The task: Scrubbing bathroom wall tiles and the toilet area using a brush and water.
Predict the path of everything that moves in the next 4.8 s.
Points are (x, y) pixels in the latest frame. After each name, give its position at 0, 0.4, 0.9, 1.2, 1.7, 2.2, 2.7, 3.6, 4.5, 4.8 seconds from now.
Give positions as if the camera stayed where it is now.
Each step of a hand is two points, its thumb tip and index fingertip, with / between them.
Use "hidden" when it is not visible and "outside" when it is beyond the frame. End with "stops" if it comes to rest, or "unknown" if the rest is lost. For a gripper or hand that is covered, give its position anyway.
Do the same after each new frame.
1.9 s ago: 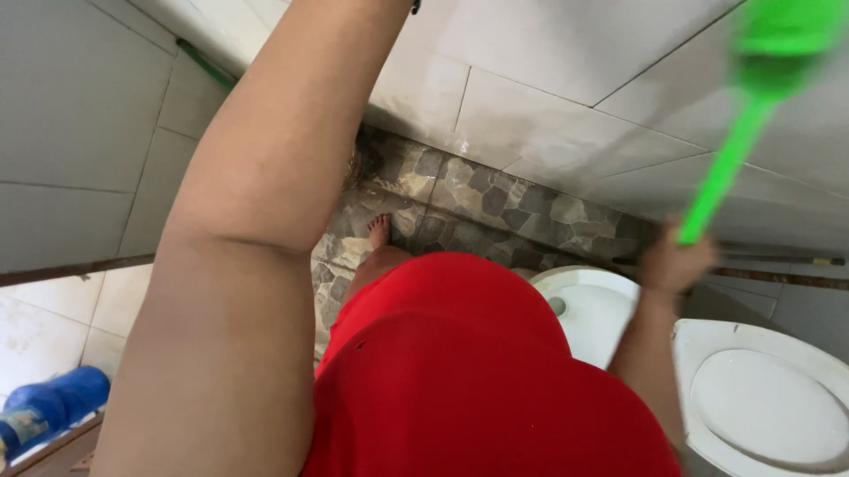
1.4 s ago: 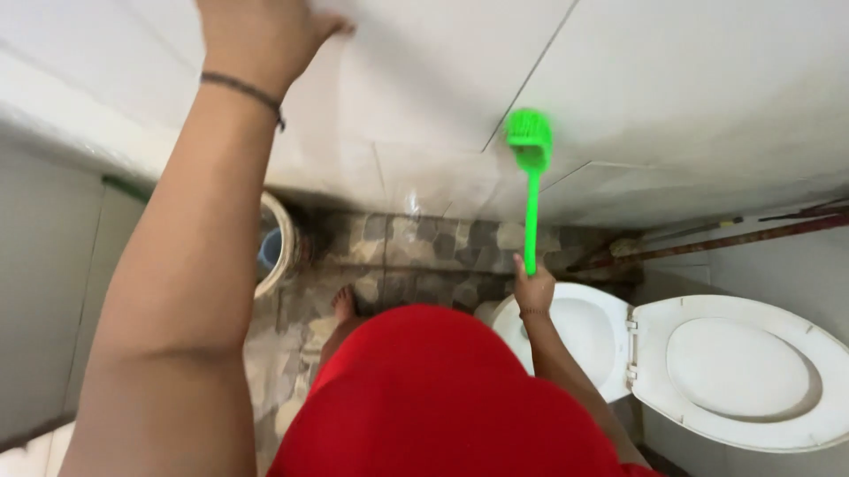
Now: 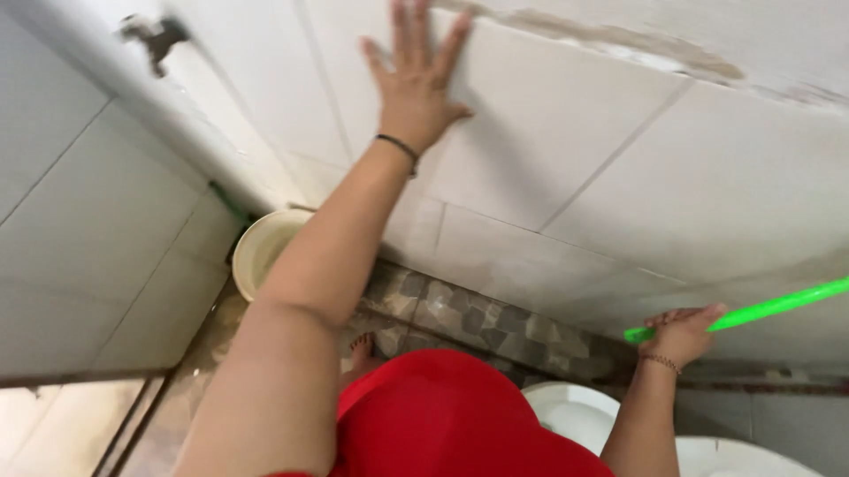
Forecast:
green long-handled scrub brush: (783, 305) (620, 234) (628, 207) (799, 345) (664, 337) (765, 348) (674, 330) (608, 192) (344, 205) (309, 105)
left hand: (470, 116)/(459, 14) (466, 123)/(467, 23) (447, 135)/(431, 42) (437, 134)/(420, 52) (427, 137)/(417, 62) (421, 144)/(411, 72) (440, 151)/(428, 78) (310, 217)/(291, 141) (310, 251)/(312, 197) (308, 142)/(275, 88)
right hand: (710, 309)/(671, 320) (593, 307)/(605, 327) (632, 293)/(637, 308) (771, 355)/(719, 353) (670, 356)/(634, 356) (737, 366)/(691, 347) (666, 338)/(625, 332) (512, 254)/(498, 264) (354, 267)/(377, 277) (335, 196)/(358, 197)

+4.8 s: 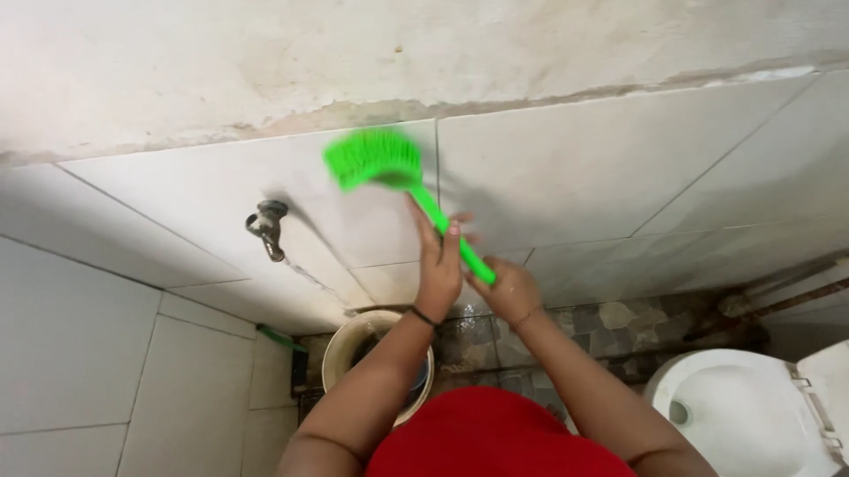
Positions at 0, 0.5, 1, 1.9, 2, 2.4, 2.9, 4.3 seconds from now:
green long-handled scrub brush: (428, 205) (451, 239) (466, 288) (835, 256) (837, 225) outside (844, 264) outside
left hand: (460, 236)/(406, 204) (478, 250)/(469, 236) (492, 298)/(487, 293) (661, 254)/(658, 225) (679, 226)/(678, 180) (690, 151)/(671, 58) (709, 156)/(634, 88) (687, 159)/(730, 80)
right hand: (469, 272)/(483, 265) (490, 310)/(509, 307) (505, 345)/(519, 341) (819, 279)/(783, 296) (821, 266)/(788, 283) outside/(808, 250) (837, 269)/(807, 289) outside

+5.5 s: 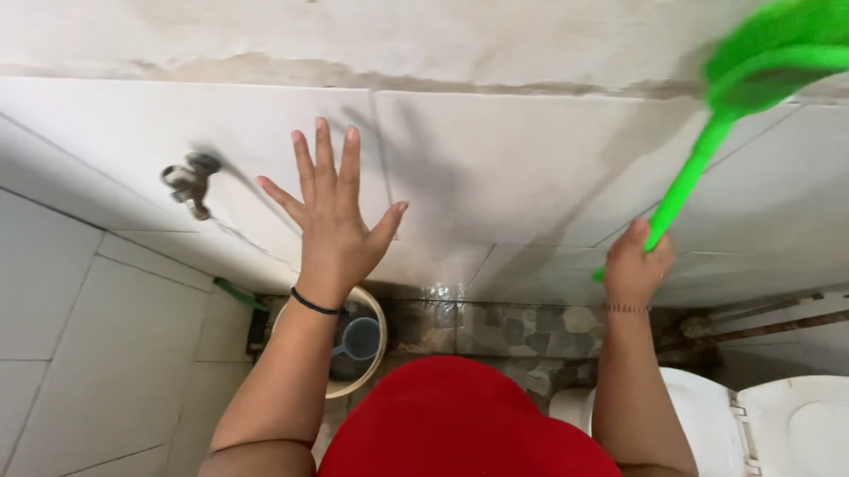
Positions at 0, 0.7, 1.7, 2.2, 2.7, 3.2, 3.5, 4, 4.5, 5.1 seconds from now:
green long-handled scrub brush: (704, 150) (552, 165) (471, 283) (493, 243) (577, 217) (507, 264) (581, 231) (527, 233) (521, 317) (466, 263)
left hand: (404, 208)/(352, 131) (343, 197)/(302, 134) (337, 191)/(316, 143) unknown
right hand: (623, 223)/(619, 248) (521, 232)/(528, 249) (488, 308)/(508, 307) (517, 283)/(529, 284) (544, 257)/(552, 267) (528, 309)/(552, 312) (562, 268)/(566, 279) (540, 288)/(561, 301) (526, 343)/(547, 352) (484, 288)/(497, 294)

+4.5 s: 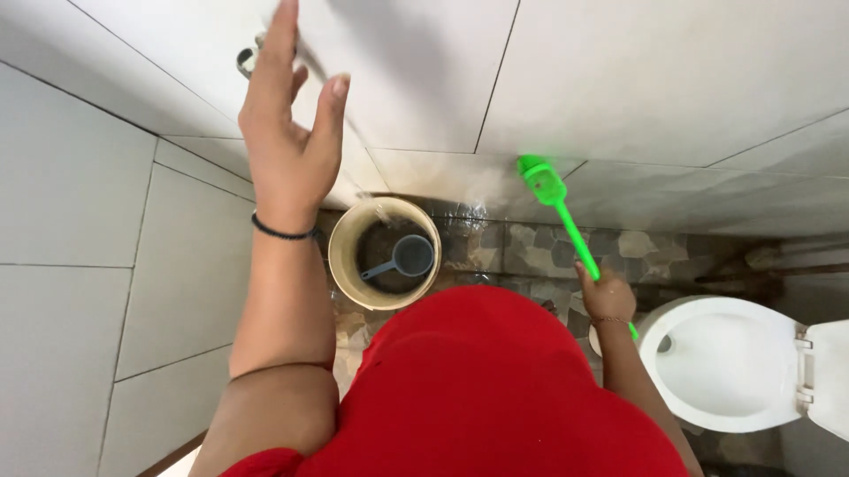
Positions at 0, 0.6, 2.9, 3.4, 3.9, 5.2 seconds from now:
green long-handled scrub brush: (573, 233) (511, 175) outside (749, 199) outside outside
left hand: (344, 78)/(289, 19) (299, 74)/(272, 9) unknown
right hand: (577, 261)/(601, 270) (532, 202)/(546, 209) outside/(832, 180) (803, 185)/(777, 183) outside outside

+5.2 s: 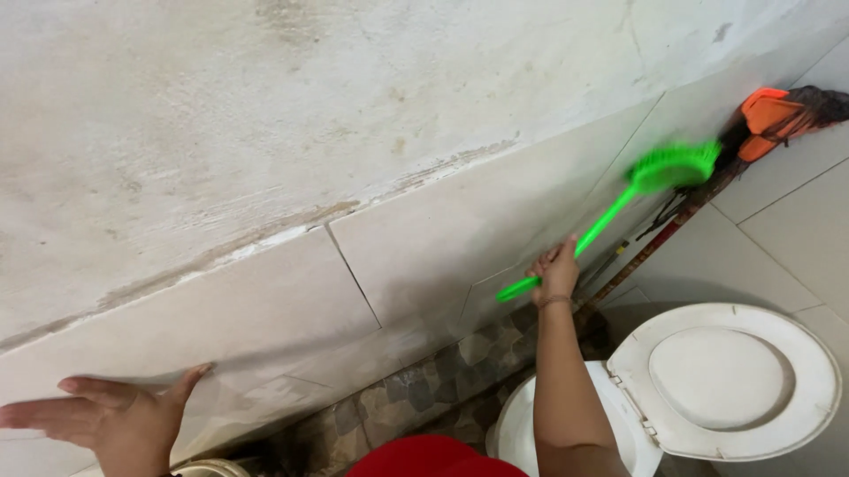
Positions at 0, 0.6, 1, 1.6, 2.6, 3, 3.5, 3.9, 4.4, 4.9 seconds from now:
green long-handled scrub brush: (610, 215) (623, 200) (469, 255) (476, 355) (506, 213) (298, 409) (279, 358) (186, 343) (279, 449) (273, 445)
left hand: (192, 381)/(69, 389) (194, 379)/(79, 384) (192, 380)/(74, 387) (200, 382)/(84, 388) (191, 433)/(80, 408) outside outside outside outside outside
right hand: (566, 235)/(550, 259) (561, 235)/(554, 260) (506, 279)/(505, 288) (495, 329)/(478, 342) (448, 276)/(450, 296) (314, 428)/(337, 420) (296, 399)/(319, 397) (212, 423)/(249, 408) (280, 471)/(313, 456) (277, 456)/(307, 436)

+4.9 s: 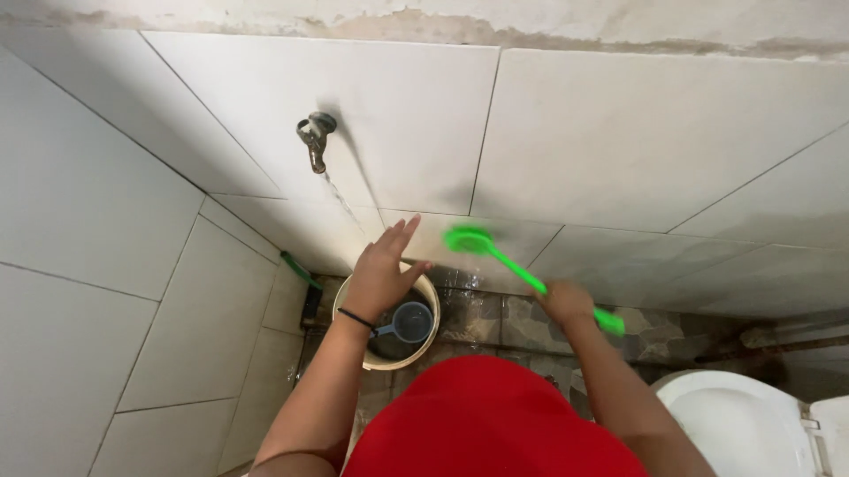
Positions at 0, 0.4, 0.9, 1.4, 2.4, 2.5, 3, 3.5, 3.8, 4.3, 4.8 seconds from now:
green long-handled scrub brush: (523, 274) (562, 172) (559, 299) (557, 234) outside outside (815, 295) outside (692, 315) (790, 296) outside
left hand: (429, 267)/(415, 216) (440, 256)/(428, 212) (437, 295)/(431, 257) (457, 286)/(454, 246) (621, 187)/(625, 115) (616, 189)/(612, 112) (578, 190)/(575, 127) (574, 185)/(577, 126) (573, 188)/(571, 130) (577, 186)/(575, 128) (576, 186)/(581, 125)
right hand: (529, 283)/(548, 284) (559, 242)/(579, 248) (561, 334)/(577, 342) (570, 282)/(586, 291) outside/(830, 280) outside/(835, 275) (839, 306)/(803, 305) outside (790, 291)/(766, 289) (803, 299)/(767, 290) outside/(825, 274)

